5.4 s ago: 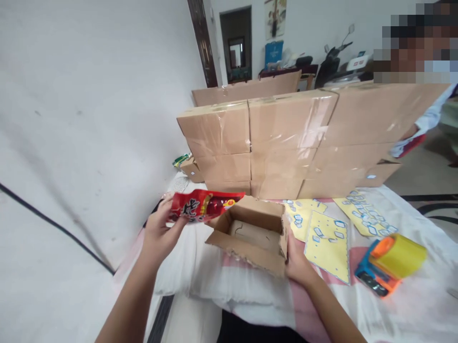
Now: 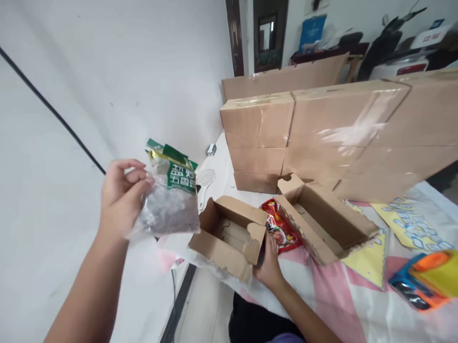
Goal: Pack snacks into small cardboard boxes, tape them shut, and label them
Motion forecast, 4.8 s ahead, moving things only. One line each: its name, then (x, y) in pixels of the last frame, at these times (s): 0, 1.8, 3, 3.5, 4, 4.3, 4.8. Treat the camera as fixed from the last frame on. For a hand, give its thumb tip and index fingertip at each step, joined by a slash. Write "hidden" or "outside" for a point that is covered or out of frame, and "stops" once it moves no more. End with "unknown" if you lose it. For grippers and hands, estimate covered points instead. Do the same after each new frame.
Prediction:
green and clear snack bag: (169, 193) (223, 213) stops
small cardboard box with notched flaps: (229, 236) (260, 212) stops
small green carton: (211, 150) (211, 150) (224, 144) hidden hidden hidden hidden
left hand: (155, 181)/(141, 167) (215, 165)/(212, 159) (221, 136)/(221, 139) unknown

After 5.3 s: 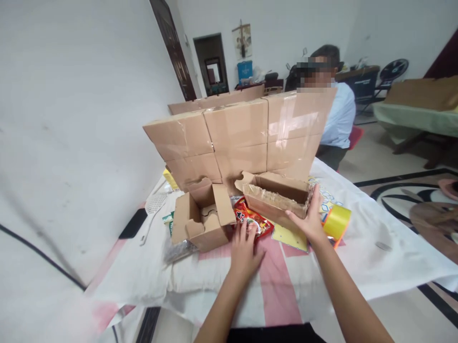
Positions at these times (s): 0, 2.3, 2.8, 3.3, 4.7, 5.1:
long cardboard box with torn flaps: (276, 196) (250, 212) (250, 212) hidden (242, 196) (246, 197)
red snack packet: (252, 219) (237, 228) stops
small dark cardboard box with sticker: hidden (117, 278) (146, 254) (133, 250) stops
yellow snack pack: (170, 178) (51, 308) (95, 275) hidden hidden hidden
yellow label sheet with blue drawings: (290, 236) (290, 236) (290, 236) (290, 236) (306, 207) (322, 213)
left hand: (260, 249)/(256, 226) (77, 311)/(57, 323) (115, 274)/(95, 277) (100, 279)/(68, 281) (299, 226)/(287, 214) unknown

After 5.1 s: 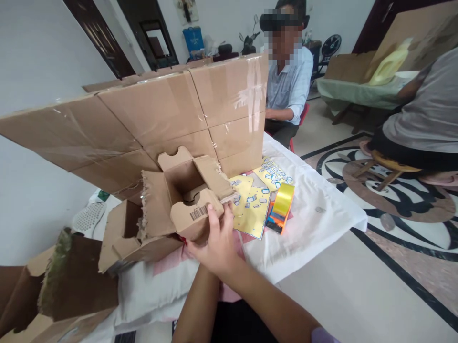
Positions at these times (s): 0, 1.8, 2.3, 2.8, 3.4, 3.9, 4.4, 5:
long cardboard box with torn flaps: (186, 198) (205, 199) (195, 198) (249, 240) (229, 244) (218, 290) (215, 285) (224, 253)
red snack packet: (188, 231) (188, 231) (188, 231) (188, 231) (179, 218) (182, 246) (198, 310) (198, 310)
right hand: (192, 237)/(208, 204) (205, 238)/(234, 203) (203, 246)/(236, 209) (254, 282)/(287, 263) (242, 302)/(235, 271) (264, 283)/(282, 297) (261, 278)/(271, 290) (252, 239)/(253, 214)

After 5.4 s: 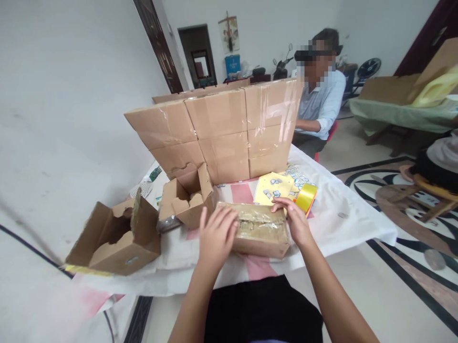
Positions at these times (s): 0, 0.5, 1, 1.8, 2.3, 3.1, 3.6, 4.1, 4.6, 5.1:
blue and orange tape dispenser with yellow roll: (305, 200) (302, 205) (306, 263) (324, 247) (318, 229) (312, 208) stops
strip of clear tape: hidden hidden hidden hidden (284, 264) (251, 273) (247, 225) (228, 211) (228, 215) (255, 207)
left hand: (236, 224)/(238, 211) (264, 230)/(253, 215) (302, 283)/(301, 274) (309, 303)/(311, 312) (249, 267)/(250, 267) (251, 277)/(241, 245) (226, 218)/(223, 204) (224, 226)/(230, 213) (235, 237)/(239, 231) (233, 242)/(235, 234)
right hand: (288, 205)/(275, 200) (296, 199)/(297, 199) (337, 261)/(305, 254) (351, 237)/(333, 239) unknown

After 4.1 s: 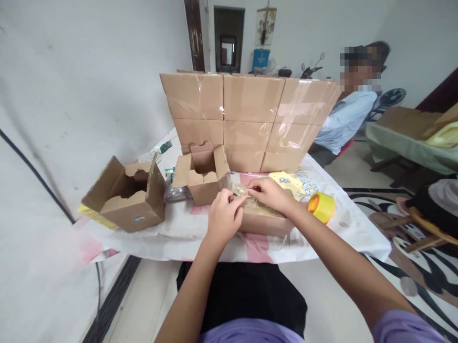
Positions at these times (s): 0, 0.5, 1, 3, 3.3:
long cardboard box with torn flaps: (261, 212) (260, 212) (263, 210) (235, 221) (240, 219)
strip of clear tape: (243, 193) (242, 197) (267, 197) (247, 204) (247, 205)
left hand: (237, 206)/(245, 195) (247, 218)/(252, 213) (242, 223)/(246, 215) (219, 210)/(217, 198) (226, 210)/(216, 207)
right hand: (248, 191)/(251, 197) (246, 195)/(250, 192) (300, 178)/(302, 180) (286, 220)/(284, 226) (274, 222)/(281, 205)

